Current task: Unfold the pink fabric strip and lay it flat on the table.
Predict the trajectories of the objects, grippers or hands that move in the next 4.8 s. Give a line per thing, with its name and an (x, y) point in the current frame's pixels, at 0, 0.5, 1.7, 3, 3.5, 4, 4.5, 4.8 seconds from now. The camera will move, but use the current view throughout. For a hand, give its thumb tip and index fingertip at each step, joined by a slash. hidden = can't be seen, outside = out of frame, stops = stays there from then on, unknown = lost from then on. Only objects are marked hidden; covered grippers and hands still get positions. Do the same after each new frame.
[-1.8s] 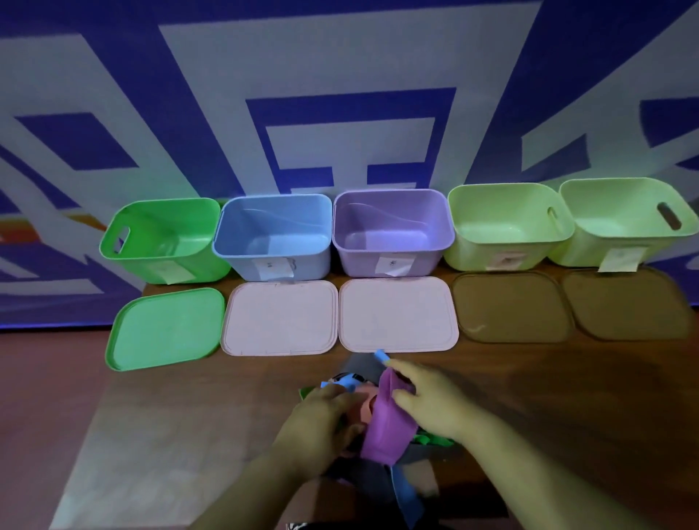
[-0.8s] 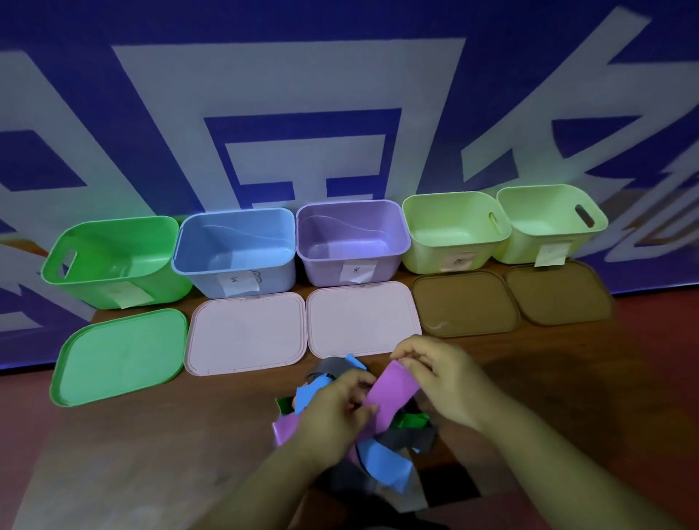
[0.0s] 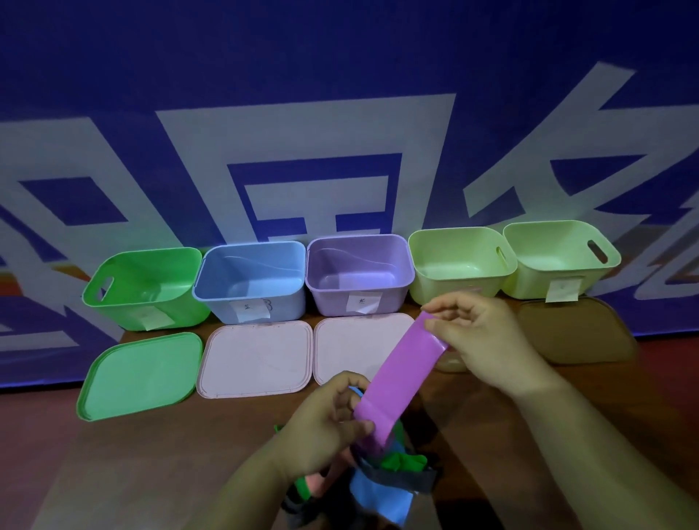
purple fabric strip: (399, 380) (307, 398) (211, 453) (168, 452) stops
pink fabric strip: (335, 435) (335, 435) (335, 435) (336, 435) (336, 433) (334, 430) (344, 415) (362, 404)
pile of colored fabric strips: (366, 470) (366, 470) (366, 470) (348, 462) stops
left hand: (371, 426)/(373, 394) (249, 452)/(243, 432) (107, 452)/(134, 430) (328, 436)/(333, 408) (332, 434)/(333, 414) (328, 432)/(323, 436) (328, 425)/(335, 421) (342, 417)/(348, 411)
right hand: (427, 323)/(424, 310) (343, 326)/(338, 317) (224, 433)/(221, 423) (355, 429)/(352, 407) (353, 426)/(349, 411) (364, 430)/(355, 415) (359, 424)/(348, 394) (373, 407)/(370, 397)

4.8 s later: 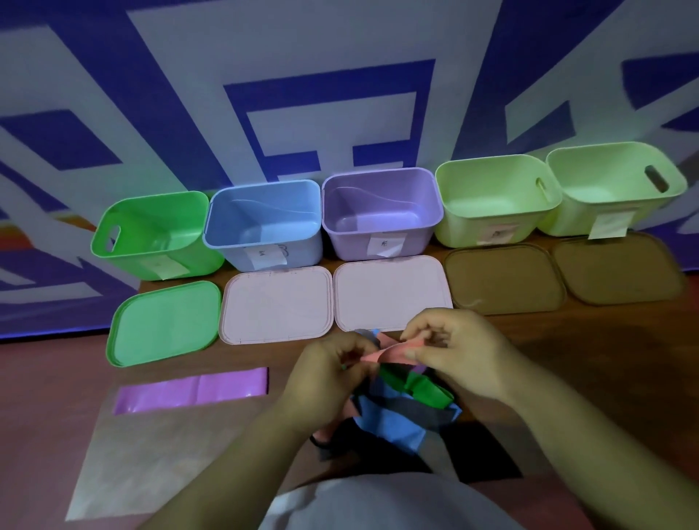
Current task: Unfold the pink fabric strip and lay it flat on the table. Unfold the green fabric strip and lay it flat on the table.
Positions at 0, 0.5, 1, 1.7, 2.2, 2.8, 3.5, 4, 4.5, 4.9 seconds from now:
pink fabric strip: (393, 352) (420, 334) (401, 325) (443, 304) (542, 357) (633, 371) (629, 368) stops
pile of colored fabric strips: (391, 407) (391, 407) (391, 407) (391, 407) (391, 407) (391, 407) (391, 407) (364, 386) (348, 387) (345, 386)
left hand: (371, 364)/(377, 358) (396, 351)/(408, 340) (371, 357)/(375, 354) (380, 336)/(383, 326) (470, 349)/(474, 349) (597, 339)/(591, 344) (547, 358)/(548, 342) (384, 373)/(373, 348) (311, 370)/(305, 346) (297, 361)/(304, 351)
right hand: (405, 354)/(402, 345) (413, 334)/(416, 324) (390, 295)/(386, 288) (500, 230)/(496, 219) (648, 349)/(652, 341) outside (634, 371)/(631, 351) (446, 367)/(443, 343) (358, 365)/(362, 344) (320, 359)/(324, 340)

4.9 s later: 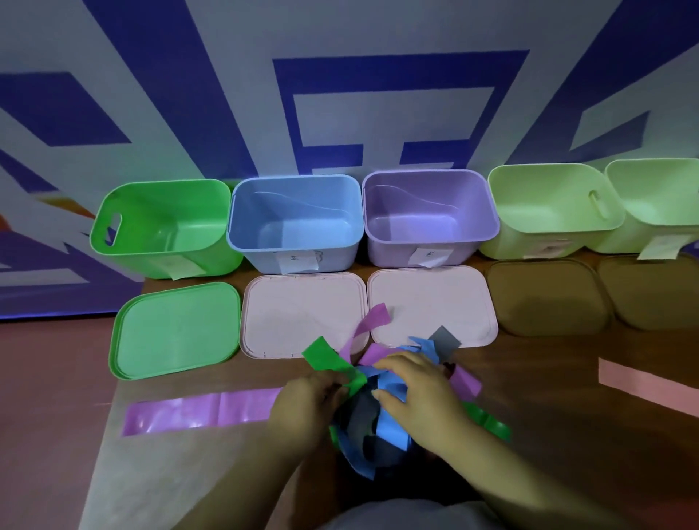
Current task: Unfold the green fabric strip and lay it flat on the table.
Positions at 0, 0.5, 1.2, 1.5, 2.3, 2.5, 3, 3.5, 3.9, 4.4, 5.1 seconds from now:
green fabric strip: (331, 363) (351, 349) (385, 361) (427, 387) (539, 406) (571, 418) (589, 418) (582, 393) (608, 416) stops
wide green fabric strip: (486, 421) (486, 421) (486, 421) (486, 421) (486, 421) (486, 421) (486, 421) (486, 421) (486, 421) (459, 420) (481, 398)
pile of colored fabric strips: (382, 407) (390, 417) (390, 417) (390, 417) (390, 417) (390, 417) (390, 417) (390, 417) (390, 417) (391, 391) (401, 406)
left hand: (346, 390)/(352, 378) (332, 354)/(339, 358) (363, 377)/(372, 348) (398, 390)/(407, 362) (485, 408)/(493, 397) (506, 392)/(515, 389) (555, 358)/(563, 360) (553, 384)/(530, 356) (475, 402)/(465, 370) (452, 417)/(454, 388) (476, 409)/(475, 380)
right hand: (375, 391)/(376, 367) (358, 383)/(368, 333) (403, 388)/(401, 365) (418, 367)/(407, 363) (630, 424)/(631, 410) (678, 454)/(673, 438) (680, 473)/(665, 452) (671, 435)/(651, 411) (546, 420)/(534, 387) (486, 431)/(480, 403) (529, 402)/(520, 386)

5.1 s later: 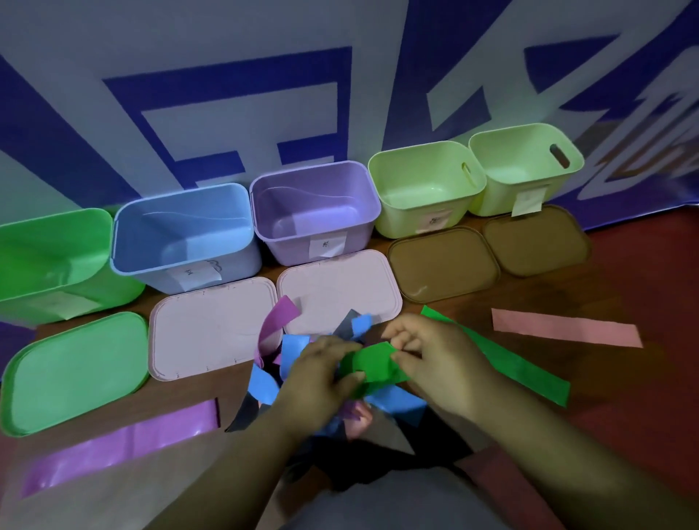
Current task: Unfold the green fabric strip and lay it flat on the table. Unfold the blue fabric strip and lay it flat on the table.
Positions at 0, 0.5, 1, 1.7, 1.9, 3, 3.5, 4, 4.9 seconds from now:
wide green fabric strip: (374, 365) (367, 335) (396, 332) (479, 350) (491, 359) (481, 350) stops
blue fabric strip: hidden hidden hidden hidden hidden (367, 341) (323, 352) (301, 348) (286, 396)
pile of colored fabric strips: (322, 388) (322, 388) (322, 388) (322, 388) (322, 388) (331, 398) (329, 393) (322, 394) (302, 404)
left hand: (363, 375)/(364, 350) (359, 343)/(359, 329) (370, 358)/(372, 330) (411, 342)/(402, 319) (419, 325)/(420, 306) (347, 364)/(337, 340) (287, 386)/(284, 365) (290, 351)/(291, 336) (273, 354)/(281, 353)
right hand: (398, 356)/(385, 344) (382, 295)/(360, 276) (468, 264)/(455, 249) (585, 361)/(585, 345) (591, 384)/(587, 368) (429, 365)/(421, 349) (350, 352)/(348, 328) (346, 344)/(325, 319) (346, 379)/(330, 342)

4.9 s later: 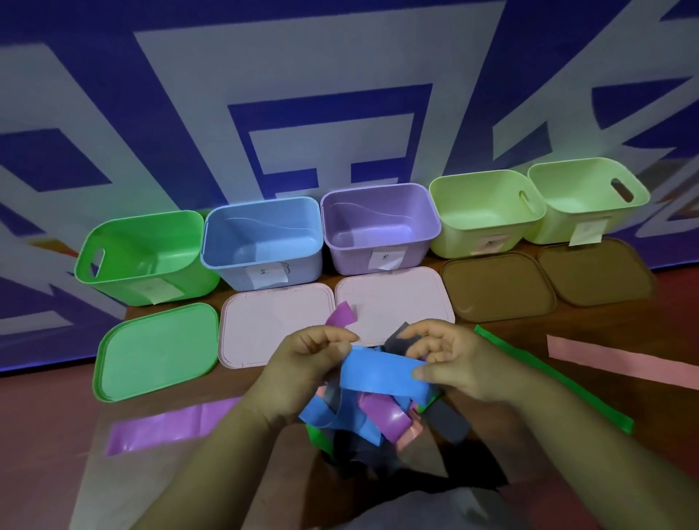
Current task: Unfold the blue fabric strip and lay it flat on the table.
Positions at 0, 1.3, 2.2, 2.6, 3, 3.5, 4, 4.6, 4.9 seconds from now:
blue fabric strip: (382, 373) (210, 458) (98, 507) (98, 507) (98, 507) (98, 507) (98, 507) (98, 507) hidden
blue fabric strip: (339, 416) (339, 416) (339, 416) (325, 402) (335, 409) (333, 391) (304, 365) (221, 438) (192, 490)
left hand: (350, 345)/(358, 345) (142, 470)/(142, 470) (122, 493)/(120, 477) (222, 449)/(224, 424) (294, 427)/(303, 397) (299, 380)/(303, 381) (217, 338)/(221, 336) (124, 469)/(131, 461) (97, 518)/(101, 517)
right hand: (414, 377)/(400, 341) (295, 417)/(281, 413) (253, 441)/(248, 430) (309, 424)/(310, 403) (343, 431)/(331, 406) (347, 378)/(339, 372) (330, 397)/(318, 380) (262, 415)/(251, 409) (238, 459)/(228, 463)

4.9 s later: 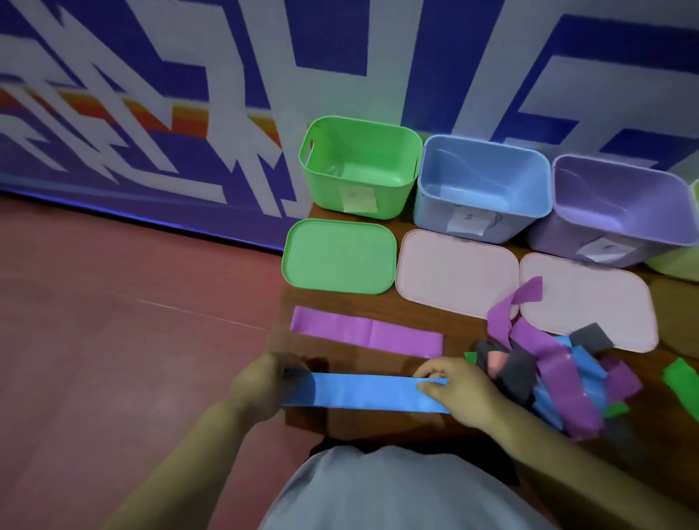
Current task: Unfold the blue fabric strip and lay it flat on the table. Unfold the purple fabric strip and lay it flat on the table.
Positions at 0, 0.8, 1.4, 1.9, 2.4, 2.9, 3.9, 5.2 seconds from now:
purple fabric strip: (510, 306) (510, 306) (509, 309) (499, 328) (476, 310) (381, 319) (355, 323) (355, 323)
pile of colored fabric strips: (552, 377) (552, 377) (552, 377) (552, 377) (552, 377) (552, 377) (554, 380) (581, 382)
left hand: (295, 381)/(310, 384) (333, 376)/(337, 357) (461, 322)/(475, 293) (504, 311)/(507, 308) (482, 293)/(474, 293) (367, 305)/(358, 305) (481, 353)/(479, 334) (623, 379)/(634, 368)
right hand: (422, 386)/(418, 386) (448, 368)/(446, 359) (513, 343)/(524, 337) (541, 339)/(543, 337) (538, 309)/(544, 301) (417, 312)/(409, 303) (567, 384)/(562, 366) (656, 389)/(654, 371)

